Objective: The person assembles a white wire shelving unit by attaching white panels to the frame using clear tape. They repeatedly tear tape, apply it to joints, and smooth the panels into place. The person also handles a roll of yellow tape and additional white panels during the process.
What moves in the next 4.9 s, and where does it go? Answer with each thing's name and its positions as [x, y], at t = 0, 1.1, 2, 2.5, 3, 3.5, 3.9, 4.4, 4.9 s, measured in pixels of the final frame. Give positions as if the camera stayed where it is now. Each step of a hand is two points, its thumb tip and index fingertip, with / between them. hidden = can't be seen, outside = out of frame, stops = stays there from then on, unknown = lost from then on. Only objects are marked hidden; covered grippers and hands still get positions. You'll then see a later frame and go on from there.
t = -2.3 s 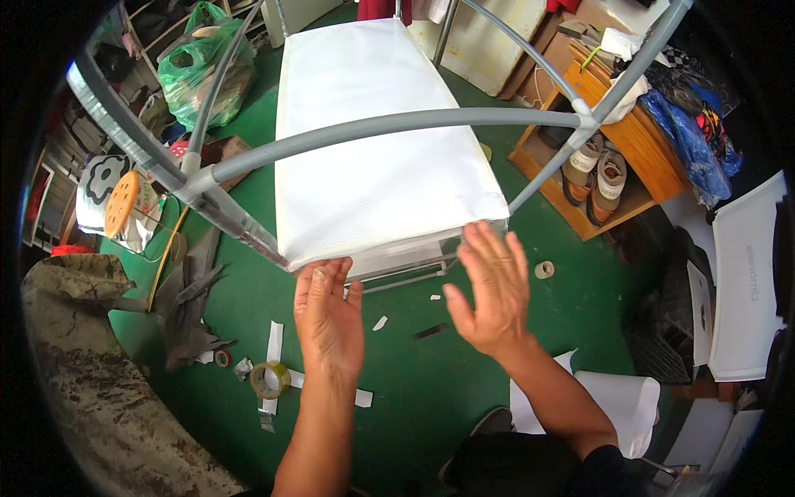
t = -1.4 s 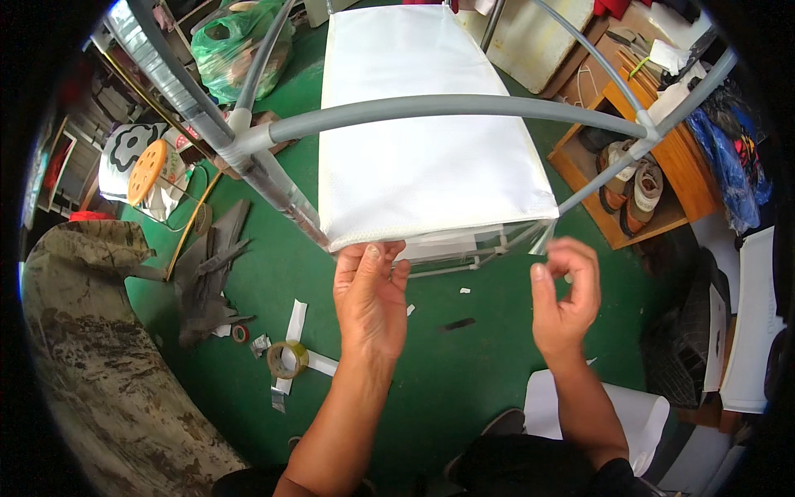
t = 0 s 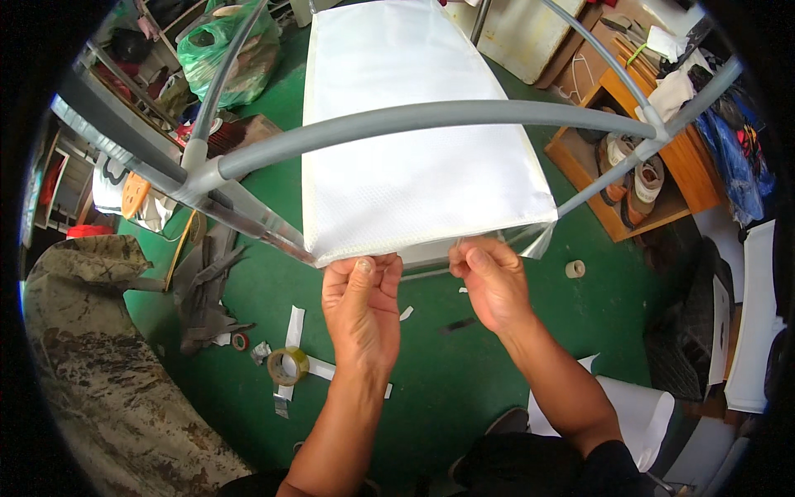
white fabric shelf panel: [410, 143] [420, 137] [411, 126] [416, 126] [417, 121] [418, 122] [414, 120] [412, 112] [410, 106]
left hand: [363, 258]/[360, 259] [365, 250]/[358, 251] [354, 262]/[355, 263] [355, 265]/[358, 263] [316, 268]/[295, 247] [329, 257]/[307, 237] [329, 249]/[303, 225] [316, 298]/[304, 276] [355, 220]/[380, 160]
right hand: [474, 251]/[464, 248] [479, 230]/[476, 230] [440, 261]/[429, 242] [399, 265]/[395, 253] [383, 246]/[377, 243] [385, 242]/[377, 237] [381, 227]/[375, 221] [367, 224]/[360, 218] [344, 218]/[338, 208]

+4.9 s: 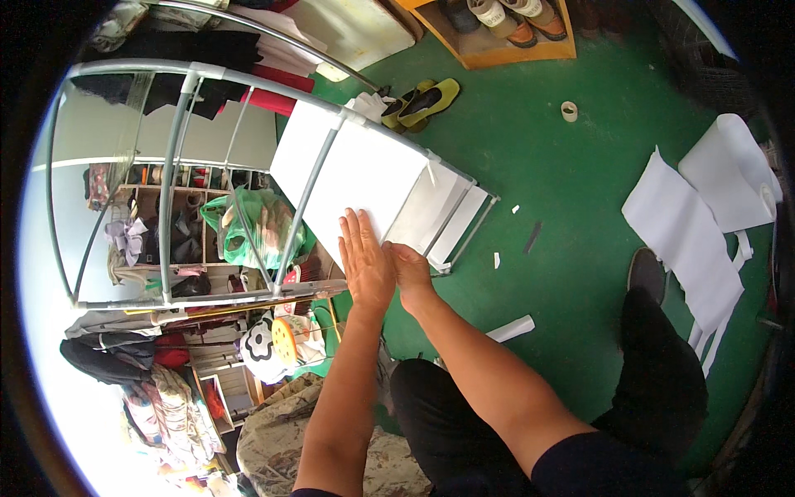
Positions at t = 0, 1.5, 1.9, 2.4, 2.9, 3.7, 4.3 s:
right hand: [386, 248]/[381, 246] [396, 206]/[397, 211] [428, 179]/[439, 180] [436, 166]/[434, 170] [430, 164]/[427, 163] [404, 192]/[405, 192] [420, 166]/[422, 165]

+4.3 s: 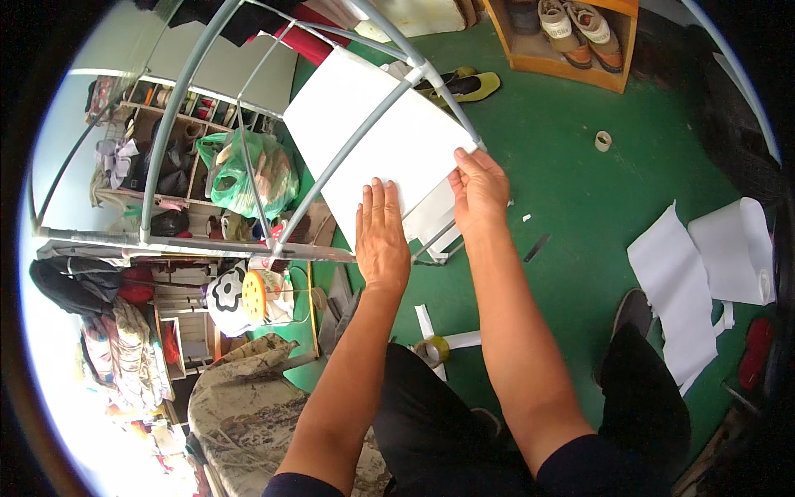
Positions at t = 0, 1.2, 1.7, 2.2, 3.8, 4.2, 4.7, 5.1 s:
white fabric shelf panel: [373, 139] [367, 142] [368, 149] [361, 165] [375, 152] stops
left hand: [384, 224]/[387, 184] [392, 217]/[386, 182] [393, 258]/[379, 231] [365, 266]/[353, 257] [362, 257]/[352, 250] [361, 257]/[354, 254] [361, 257]/[353, 253] [357, 260]/[344, 257]
right hand: [457, 150]/[458, 149] [416, 196]/[419, 204] [409, 209]/[404, 220] [385, 229]/[385, 237] [421, 184]/[418, 188] [463, 136]/[459, 143] [466, 135]/[458, 138] [431, 165]/[425, 166]

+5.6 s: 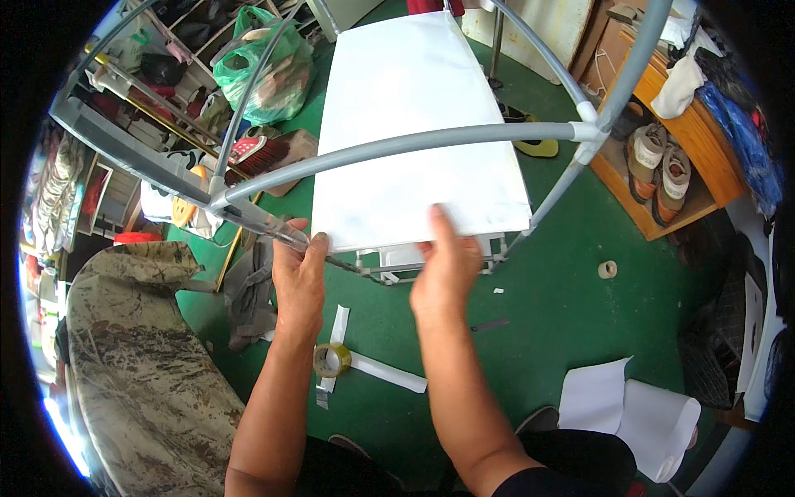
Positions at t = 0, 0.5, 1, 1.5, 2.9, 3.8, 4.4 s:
white fabric shelf panel: [416, 137] [418, 136] [417, 136] [416, 129] [415, 134] [423, 162] [418, 148]
long white strip: [386, 372] [386, 372] [386, 372] [386, 372] [386, 372] [386, 372] [369, 363]
left hand: [321, 236]/[309, 224] [324, 238]/[312, 225] [327, 241]/[317, 226] [329, 260]/[320, 220] [299, 247]/[297, 231] [315, 243]/[310, 228] [311, 247]/[302, 231]
right hand: [435, 209]/[441, 215] [534, 220]/[509, 230] [539, 221]/[536, 216] [435, 250]/[420, 265] [324, 257]/[319, 217] [328, 260]/[323, 240] [384, 363]/[389, 355]

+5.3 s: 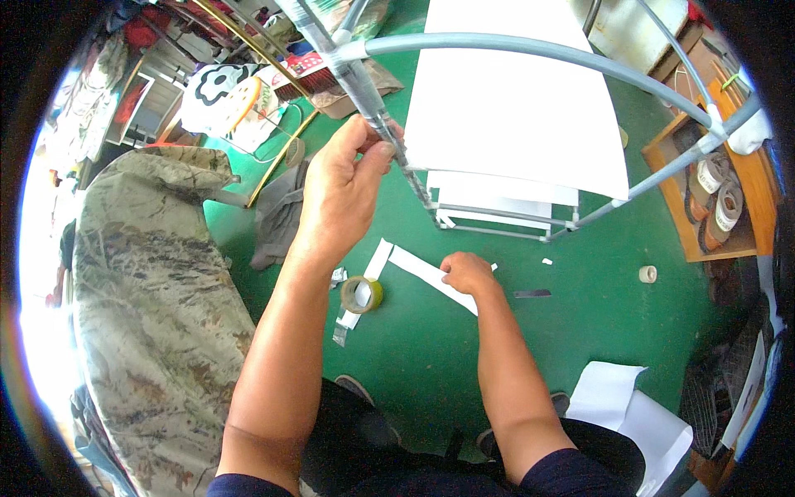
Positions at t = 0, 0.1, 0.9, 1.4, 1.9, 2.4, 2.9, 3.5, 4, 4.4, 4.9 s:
left hand: [386, 148]/[397, 135] [385, 149]/[398, 134] [382, 157]/[396, 145] [373, 144]/[381, 123] [366, 127]/[371, 99] [375, 125]/[385, 110] [386, 131]/[396, 113] [403, 168]/[407, 145] [401, 167]/[405, 151] [403, 167]/[406, 147] [400, 174]/[402, 157]
right hand: [443, 280]/[444, 273] [440, 276]/[443, 268] [417, 216]/[408, 223] [402, 183]/[409, 154] [397, 185]/[406, 150] [403, 186]/[409, 164] [411, 179]/[421, 143] [429, 172]/[423, 156] [428, 171]/[430, 157] [431, 169]/[433, 150] [437, 176]/[445, 155]

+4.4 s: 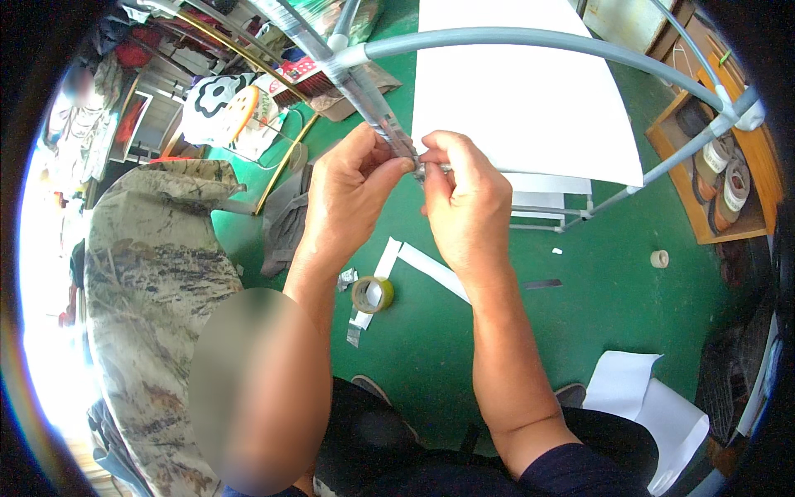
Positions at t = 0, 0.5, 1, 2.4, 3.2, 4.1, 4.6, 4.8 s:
left hand: [400, 166]/[403, 145] [398, 172]/[399, 155] [405, 170]/[404, 160] [362, 111]/[374, 86] [357, 94]/[380, 63] [350, 119]/[372, 112] [458, 186]/[453, 114] [507, 213]/[508, 128]
right hand: [429, 165]/[430, 146] [436, 173]/[442, 150] [423, 171]/[426, 138] [385, 135]/[389, 103] [513, 110]/[513, 89] [353, 245]/[370, 239] [330, 260]/[341, 240] [340, 273]/[346, 248]

